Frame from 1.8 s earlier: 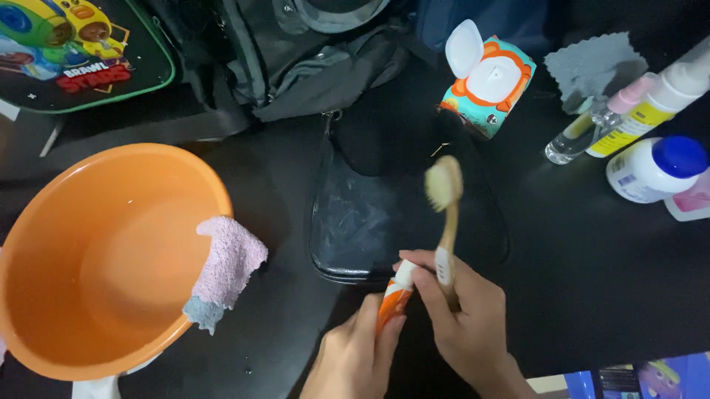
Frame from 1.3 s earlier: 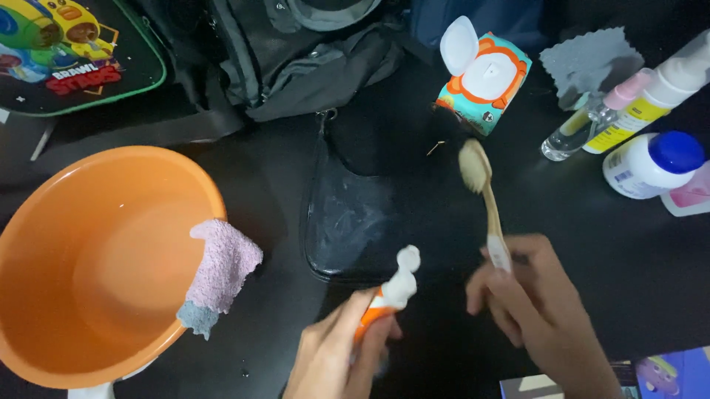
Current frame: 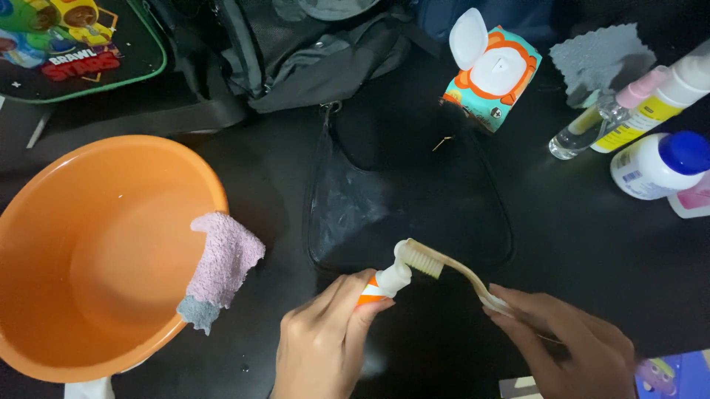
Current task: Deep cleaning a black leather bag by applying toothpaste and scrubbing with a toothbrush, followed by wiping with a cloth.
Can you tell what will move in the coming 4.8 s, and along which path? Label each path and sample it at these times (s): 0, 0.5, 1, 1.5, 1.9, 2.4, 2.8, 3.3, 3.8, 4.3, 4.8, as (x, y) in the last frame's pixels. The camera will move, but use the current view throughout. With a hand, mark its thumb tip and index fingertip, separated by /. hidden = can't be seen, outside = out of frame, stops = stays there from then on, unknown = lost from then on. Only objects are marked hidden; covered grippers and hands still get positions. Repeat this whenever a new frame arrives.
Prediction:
beige toothbrush with white grip: (477, 284) (475, 285) (466, 288) (526, 260) (534, 273) (533, 269) (530, 268) (529, 269) (537, 271) (577, 287) (467, 296)
orange and white toothpaste tube: (361, 303) (360, 303) (357, 294) (271, 296) (246, 302) (272, 310) (270, 306) (237, 311) (235, 303) stops
black leather handbag: (407, 211) (407, 211) (407, 211) (407, 211) (407, 211) (407, 211) (407, 211) (407, 211) (407, 211) (410, 215) (427, 230)
left hand: (383, 298)/(376, 281) (382, 299)/(375, 280) (379, 289)/(362, 271) (284, 290)/(271, 272) (266, 290)/(262, 276) (299, 290)/(272, 258) (294, 292)/(290, 277) (280, 270)/(278, 243) (379, 290)/(315, 222) (378, 279)/(332, 226) (415, 308)/(339, 235)
right hand: (498, 318)/(496, 287) (496, 320)/(495, 283) (497, 327)/(485, 292) (554, 302)/(541, 269) (577, 311)/(551, 276) (571, 315)/(551, 280) (571, 309)/(549, 279) (568, 314)/(548, 273) (577, 317)/(557, 277) (613, 330)/(597, 292) (499, 338)/(487, 296)

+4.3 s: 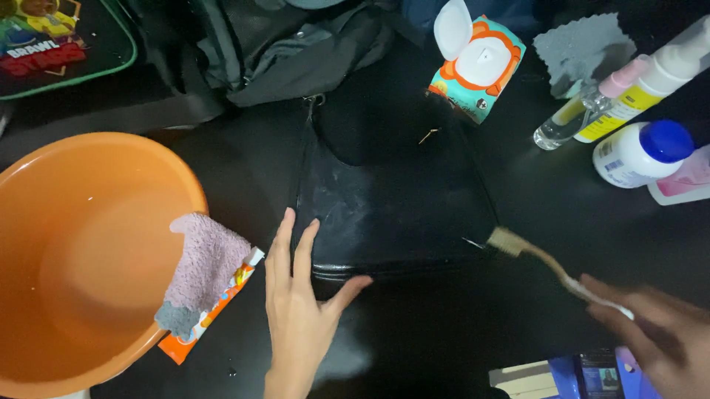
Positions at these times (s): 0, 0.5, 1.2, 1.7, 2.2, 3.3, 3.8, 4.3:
beige toothbrush with white grip: (561, 275) (454, 288) (492, 291) (498, 264) (433, 303) (511, 266) (479, 271) (425, 279)
black leather handbag: (395, 209) (414, 223) (414, 226) (411, 222) stops
left hand: (365, 275)/(316, 223) (403, 302)/(324, 231) (402, 304)/(315, 232) (391, 294)/(310, 222) (392, 295)/(311, 224) (392, 291)/(311, 219) (392, 293)/(310, 221) (387, 295)/(309, 222)
right hand: (596, 315)/(580, 279) (486, 328)/(475, 288) (546, 317)/(516, 324) (550, 321)/(527, 277) (526, 252)/(512, 235) (505, 251)/(491, 233) unknown

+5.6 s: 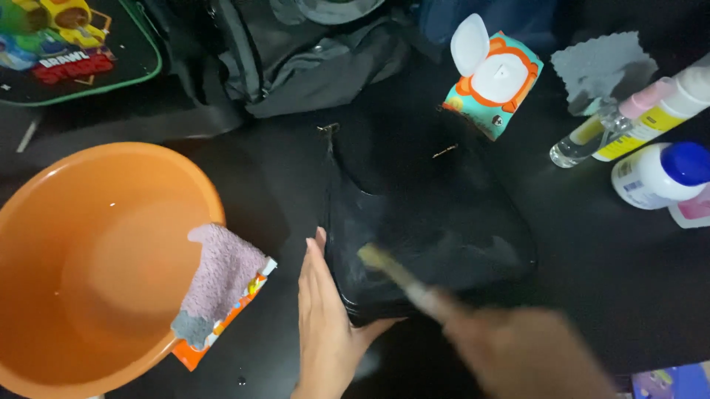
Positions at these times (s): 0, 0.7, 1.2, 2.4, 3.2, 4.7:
beige toothbrush with white grip: (413, 288) (406, 323) (569, 281) (560, 277) (564, 228) (579, 222)
left hand: (401, 314)/(307, 238) (398, 313)/(285, 250) (401, 312)/(299, 240) (397, 312)/(304, 237) (397, 310)/(306, 237) (398, 310)/(318, 233)
right hand: (475, 337)/(477, 325) (454, 365)/(427, 323) (612, 333)/(596, 295) (597, 302)/(589, 327) (607, 252)/(608, 232) (626, 241)/(612, 216)

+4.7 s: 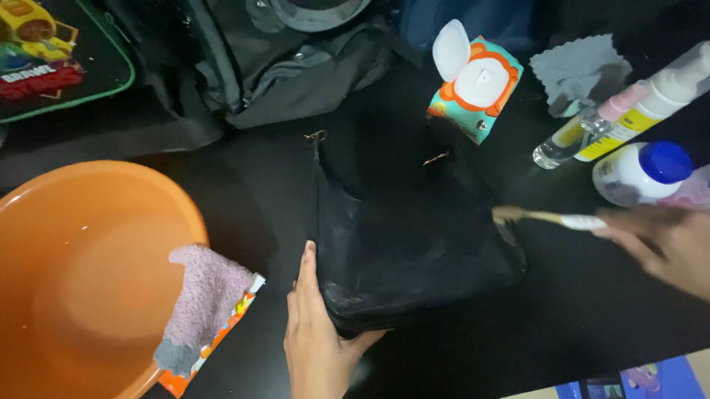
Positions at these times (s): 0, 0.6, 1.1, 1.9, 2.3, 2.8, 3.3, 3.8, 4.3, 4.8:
beige toothbrush with white grip: (564, 221) (559, 217) (552, 213) (540, 212) (553, 260) (521, 257) (554, 244) (552, 227) (525, 223) (528, 248)
right hand: (609, 238)/(594, 214) (604, 237)/(594, 213) (594, 230)/(590, 203) (585, 232)/(579, 208) (597, 274)/(583, 247) (577, 268)/(559, 241) (598, 254)/(591, 228) (612, 270)/(587, 241) (580, 293)/(531, 245) (617, 276)/(604, 246)

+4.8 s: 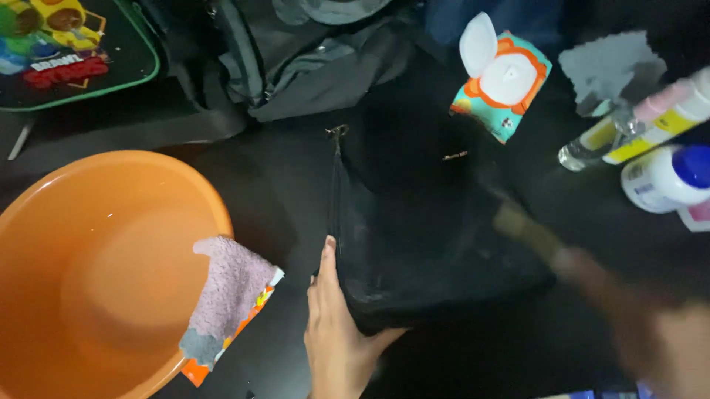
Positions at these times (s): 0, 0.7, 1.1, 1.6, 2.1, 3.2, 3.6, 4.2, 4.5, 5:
beige toothbrush with white grip: (550, 248) (487, 294) (426, 320) (430, 246) (403, 190) (382, 204) (373, 179) (400, 159) (382, 184) (387, 154)
left hand: (411, 324)/(326, 244) (408, 319)/(313, 247) (412, 322)/(308, 250) stops
right hand: (646, 279)/(633, 248) (563, 347)/(502, 297) outside/(440, 318) (476, 251)/(439, 236) (435, 184)/(402, 194) (421, 169)/(385, 182) (407, 150)/(382, 149) (424, 147)/(395, 148) (420, 168)/(384, 165) (422, 153)/(390, 149)

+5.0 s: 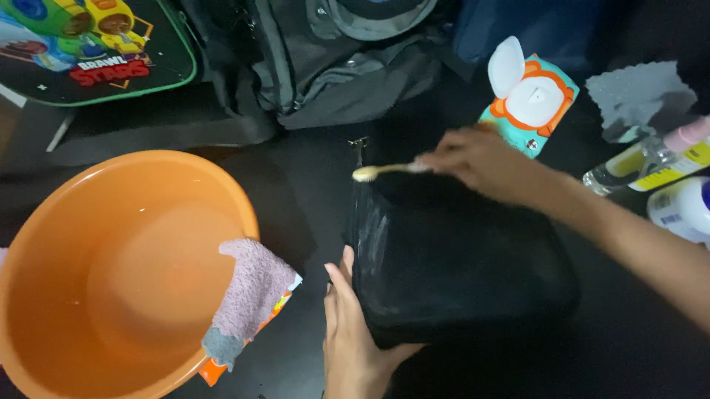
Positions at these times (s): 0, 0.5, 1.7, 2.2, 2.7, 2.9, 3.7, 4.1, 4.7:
beige toothbrush with white grip: (413, 167) (431, 190) (464, 257) (511, 247) (542, 239) (517, 258) (501, 297) (480, 256) (424, 284)
right hand: (448, 169)/(416, 163) (467, 193)/(435, 182) (496, 293)/(491, 275) (554, 263)/(561, 273) (557, 305)/(549, 280) (555, 279)/(554, 286) (550, 328)/(530, 313) (506, 307)/(499, 307) (465, 315)/(450, 306)

